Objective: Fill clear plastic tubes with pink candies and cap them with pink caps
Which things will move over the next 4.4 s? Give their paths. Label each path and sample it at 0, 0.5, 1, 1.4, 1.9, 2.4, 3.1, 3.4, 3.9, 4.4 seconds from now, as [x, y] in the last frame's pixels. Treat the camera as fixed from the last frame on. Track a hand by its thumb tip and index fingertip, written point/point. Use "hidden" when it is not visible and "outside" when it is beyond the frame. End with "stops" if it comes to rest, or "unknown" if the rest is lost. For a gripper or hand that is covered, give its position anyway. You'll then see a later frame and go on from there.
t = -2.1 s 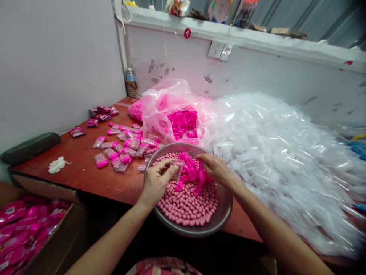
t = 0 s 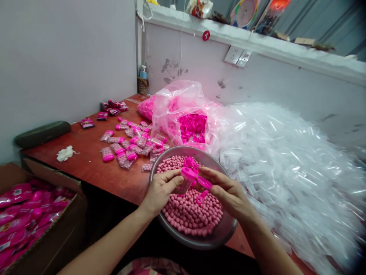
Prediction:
clear plastic tube: [183, 184] [190, 194] [186, 187] hidden hidden hidden hidden hidden hidden hidden
pink flip cap: [193, 176] [196, 188] [191, 180] hidden hidden hidden hidden hidden hidden hidden
clear plastic tube: hidden hidden hidden hidden hidden [196, 178] [194, 180] [195, 167] [189, 160] [181, 171]
clear plastic tube: hidden hidden hidden hidden hidden [217, 191] [201, 185] [207, 174] [202, 202] [183, 192]
left hand: [186, 178]/[192, 172] [191, 188]/[199, 181] [186, 180]/[188, 171] [179, 148]/[175, 137] [227, 195]/[223, 177] [187, 173]/[187, 172] [195, 177]/[194, 177] [202, 170]/[197, 168] [185, 160]/[182, 159] [177, 168]/[180, 165]
right hand: [207, 187]/[199, 170] [200, 186]/[188, 187] [197, 178]/[182, 179] [256, 197]/[253, 192] [254, 200]/[248, 189] [215, 196]/[216, 192] [201, 187]/[200, 189] [208, 180]/[204, 178] [209, 202]/[203, 200] [183, 199]/[181, 197]

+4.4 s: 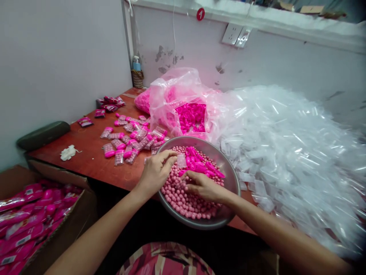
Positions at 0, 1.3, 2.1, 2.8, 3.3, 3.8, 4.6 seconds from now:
clear plastic tube: [185, 181] [186, 167] [185, 170] [192, 175] [189, 174] [190, 182] [187, 174]
pink flip cap: hidden hidden [204, 167] [199, 174] [198, 170] [197, 180] [197, 169]
left hand: [176, 158]/[180, 155] [186, 166]/[188, 161] [188, 164]/[189, 165] [194, 177]/[199, 172] [191, 174]/[197, 170] [193, 181]/[200, 175] [189, 172]/[195, 165]
right hand: [185, 187]/[183, 186] [205, 187]/[201, 186] [205, 170]/[206, 162] [199, 162]/[197, 152] [201, 172]/[196, 164] [200, 184]/[192, 172] [213, 173]/[210, 164]

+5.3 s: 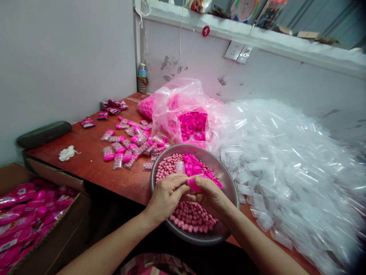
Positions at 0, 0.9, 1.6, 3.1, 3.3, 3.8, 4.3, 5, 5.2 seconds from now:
clear plastic tube: hidden [194, 180] [187, 186] [194, 182] [193, 181] [189, 185] [188, 194] [192, 192] [191, 192]
pink flip cap: hidden hidden hidden [210, 170] [207, 167] [197, 180] [195, 192] [199, 187] [197, 187]
left hand: [190, 185]/[198, 177] [175, 170]/[179, 164] [179, 174]/[182, 167] [194, 183]/[196, 183] [194, 181]/[195, 180] [192, 186]/[198, 183] [191, 193]/[199, 190] [193, 189]/[199, 180] [191, 188]/[199, 179]
right hand: [194, 179]/[184, 182] [197, 179]/[199, 179] [189, 190]/[190, 185] [213, 171]/[212, 173] [208, 171]/[208, 168] [201, 184]/[195, 173] [198, 195]/[194, 192] [204, 185]/[194, 179] [199, 186]/[190, 183]

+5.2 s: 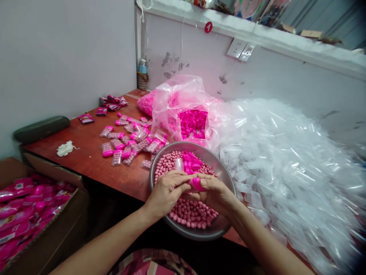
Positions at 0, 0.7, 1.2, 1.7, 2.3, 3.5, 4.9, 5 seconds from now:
clear plastic tube: [180, 165] [179, 164] [185, 159] [202, 191] [190, 180] [192, 178] [187, 172] [186, 172]
clear plastic tube: [190, 189] [160, 176] [144, 169] stops
pink flip cap: [196, 183] [165, 178] [148, 176] stops
left hand: [190, 185]/[199, 176] [166, 145]/[167, 134] [182, 167]/[183, 160] [194, 183]/[196, 178] [188, 175]/[189, 167] [190, 183]/[193, 178] [188, 174]/[189, 169] [188, 175]/[189, 170]
right hand: [199, 183]/[190, 180] [179, 167]/[183, 164] [186, 165]/[187, 160] [208, 189]/[202, 192] [190, 190]/[191, 185] [202, 183]/[199, 182] [205, 184]/[203, 184] [203, 189]/[203, 188]

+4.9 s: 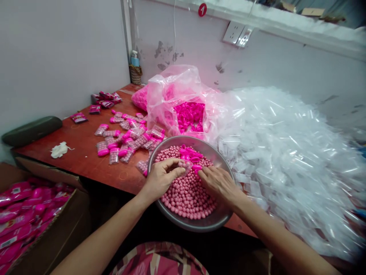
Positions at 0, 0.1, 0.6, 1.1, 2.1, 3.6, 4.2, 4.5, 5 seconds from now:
clear plastic tube: [184, 167] [184, 167] [185, 167] [184, 174] [188, 178] [139, 158] stops
pink flip cap: [197, 169] [197, 170] [197, 168] [190, 170] [194, 172] [141, 151] stops
clear plastic tube: hidden hidden hidden hidden hidden [200, 178] [185, 175] [187, 172] [180, 167]
left hand: [186, 169]/[187, 163] [186, 169]/[187, 164] [184, 169]/[188, 164] [185, 174]/[191, 173] [187, 174]/[193, 168] [178, 160]/[179, 153] [182, 166]/[183, 157] [186, 173]/[193, 168] [181, 166]/[185, 162]
right hand: [204, 177]/[201, 177] [202, 182]/[202, 180] [199, 170]/[198, 169] [194, 173]/[187, 166] [198, 169]/[187, 171] [207, 177]/[202, 178] [186, 179]/[187, 174] [190, 179]/[191, 169] [199, 172]/[199, 173]

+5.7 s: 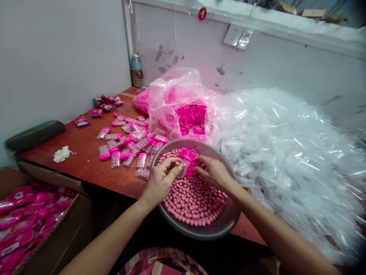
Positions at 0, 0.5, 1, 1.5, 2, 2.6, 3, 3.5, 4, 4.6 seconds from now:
clear plastic tube: [181, 168] [185, 175] [183, 178] [183, 183] [185, 182] [184, 177] hidden hidden hidden hidden
pink flip cap: [196, 162] [192, 168] [189, 172] [188, 178] [196, 176] [189, 171] hidden hidden hidden hidden
clear plastic tube: hidden hidden hidden hidden hidden hidden hidden hidden [212, 172] [187, 151]
clear plastic tube: hidden hidden hidden hidden hidden hidden hidden [251, 171] [219, 163] [200, 186]
left hand: [182, 166]/[184, 162] [186, 171]/[189, 167] [185, 175]/[191, 174] [186, 181]/[193, 181] [188, 176]/[194, 169] [184, 170]/[189, 164] [174, 137]/[170, 124] [194, 166]/[192, 157] [212, 179]/[210, 186] [187, 161]/[186, 156]
right hand: [196, 167]/[193, 162] [196, 170]/[193, 165] [192, 176]/[183, 165] [195, 183]/[183, 170] [206, 174]/[195, 168] [191, 166]/[177, 171] [242, 169]/[236, 167] [248, 168]/[246, 164] [221, 165]/[215, 162] [204, 184]/[200, 186]

